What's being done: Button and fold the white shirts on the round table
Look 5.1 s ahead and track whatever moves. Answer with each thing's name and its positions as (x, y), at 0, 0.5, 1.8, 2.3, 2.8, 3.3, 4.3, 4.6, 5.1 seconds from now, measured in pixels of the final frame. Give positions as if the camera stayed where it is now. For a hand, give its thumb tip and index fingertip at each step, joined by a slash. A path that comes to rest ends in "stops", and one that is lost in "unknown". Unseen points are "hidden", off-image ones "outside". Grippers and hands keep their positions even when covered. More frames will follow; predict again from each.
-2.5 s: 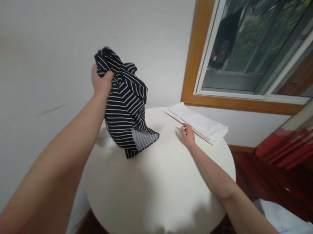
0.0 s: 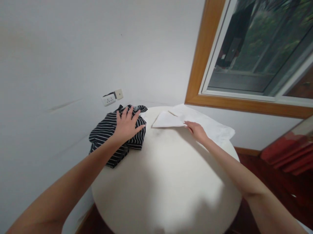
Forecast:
white button-up shirt: (188, 126) (176, 140) (176, 150) (176, 156) (181, 159) (180, 160) (180, 158) (180, 152) (178, 166)
left hand: (144, 126)/(140, 112) (159, 138)/(159, 132) (162, 141)/(161, 137) (165, 151)/(165, 154) (170, 148)/(171, 145) (170, 156)/(168, 157) (168, 163)/(171, 164) (170, 151)/(172, 151) (170, 150)/(169, 144)
right hand: (187, 128)/(183, 125) (185, 138)/(183, 133) (192, 136)/(191, 132) (196, 133)/(196, 134) (194, 147)/(190, 146) (192, 165)/(188, 163) (185, 125)/(187, 126) (184, 121)/(180, 117) (180, 163)/(176, 149)

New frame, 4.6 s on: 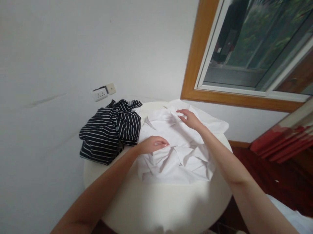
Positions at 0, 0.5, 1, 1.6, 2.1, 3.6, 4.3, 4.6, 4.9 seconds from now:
white button-up shirt: (176, 147) (174, 160) (175, 174) (177, 175) (176, 171) (176, 175) stops
left hand: (166, 146)/(169, 146) (166, 145)/(165, 139) (166, 140)/(167, 133) (151, 124)/(154, 126) unknown
right hand: (180, 116)/(176, 112) (176, 158)/(172, 143) (174, 143)/(171, 134) (191, 128)/(196, 129) (213, 110)/(212, 109) (173, 127)/(173, 129) (172, 128)/(171, 129) (172, 129)/(171, 129) (170, 132)/(169, 128)

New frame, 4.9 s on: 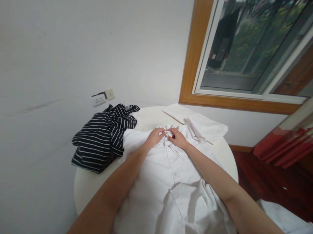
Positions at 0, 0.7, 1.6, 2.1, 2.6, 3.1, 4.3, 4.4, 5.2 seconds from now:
white button-up shirt: (174, 181) (174, 183) (174, 183) (171, 182) (168, 181) (168, 181) (169, 169) stops
left hand: (166, 133)/(166, 133) (166, 135)/(170, 133) (168, 136)/(168, 136) (165, 137)/(169, 136) (168, 146)/(170, 144) (169, 145)/(169, 145) (166, 139)/(169, 137) (166, 142)/(169, 140) (169, 150)/(170, 148)
right hand: (168, 137)/(167, 132) (175, 128)/(175, 129) (176, 127)/(177, 129) (182, 124)/(182, 125) (184, 122)/(184, 123) (185, 121)/(185, 123) (171, 142)/(170, 144) stops

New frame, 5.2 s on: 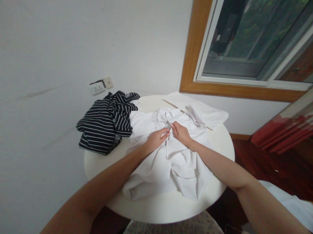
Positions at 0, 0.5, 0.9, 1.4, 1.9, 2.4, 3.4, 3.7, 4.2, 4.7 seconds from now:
left hand: (169, 134)/(170, 133) (168, 134)/(169, 134) (164, 130)/(159, 129) (161, 130)/(160, 129) (161, 130)/(161, 128) (161, 131)/(160, 129) (161, 131)/(162, 128) (161, 131)/(162, 128) (163, 132)/(167, 128) (169, 133)/(173, 130)
right hand: (172, 126)/(171, 128) (171, 128)/(171, 131) (181, 119)/(181, 123) (181, 119)/(181, 123) (181, 119)/(181, 124) (181, 119)/(180, 124) (175, 137)/(168, 136) (174, 141)/(172, 140) (174, 130)/(172, 132) (177, 123)/(176, 124)

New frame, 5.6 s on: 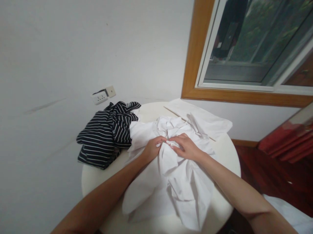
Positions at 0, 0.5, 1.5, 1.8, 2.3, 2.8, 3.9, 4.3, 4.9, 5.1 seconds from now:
left hand: (166, 145)/(168, 144) (168, 147)/(167, 149) (158, 135)/(159, 136) (149, 129)/(150, 129) (147, 128)/(150, 129) (148, 128)/(152, 129) stops

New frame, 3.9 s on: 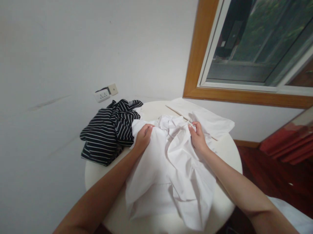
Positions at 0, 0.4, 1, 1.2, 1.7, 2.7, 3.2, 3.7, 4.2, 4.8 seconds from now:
white button-up shirt: (170, 166) (171, 166) (170, 166) (170, 166) (170, 171) (171, 177) (171, 178) (170, 175) (169, 171) (165, 166)
left hand: (151, 127)/(154, 128) (151, 127)/(154, 128) (151, 127)/(155, 128) (151, 127)/(154, 128) (166, 140)/(167, 145) (160, 143)/(155, 131) (157, 139)/(157, 139) (152, 127)/(154, 130) (155, 128)/(150, 118) (156, 132)/(157, 123)
right hand: (190, 126)/(191, 126) (190, 126)/(191, 125) (190, 126)/(191, 126) (190, 126)/(191, 126) (184, 129)/(183, 130) (182, 140)/(186, 131) (183, 140)/(184, 139) (186, 130)/(184, 126) (188, 134)/(182, 125) (175, 159)/(170, 133)

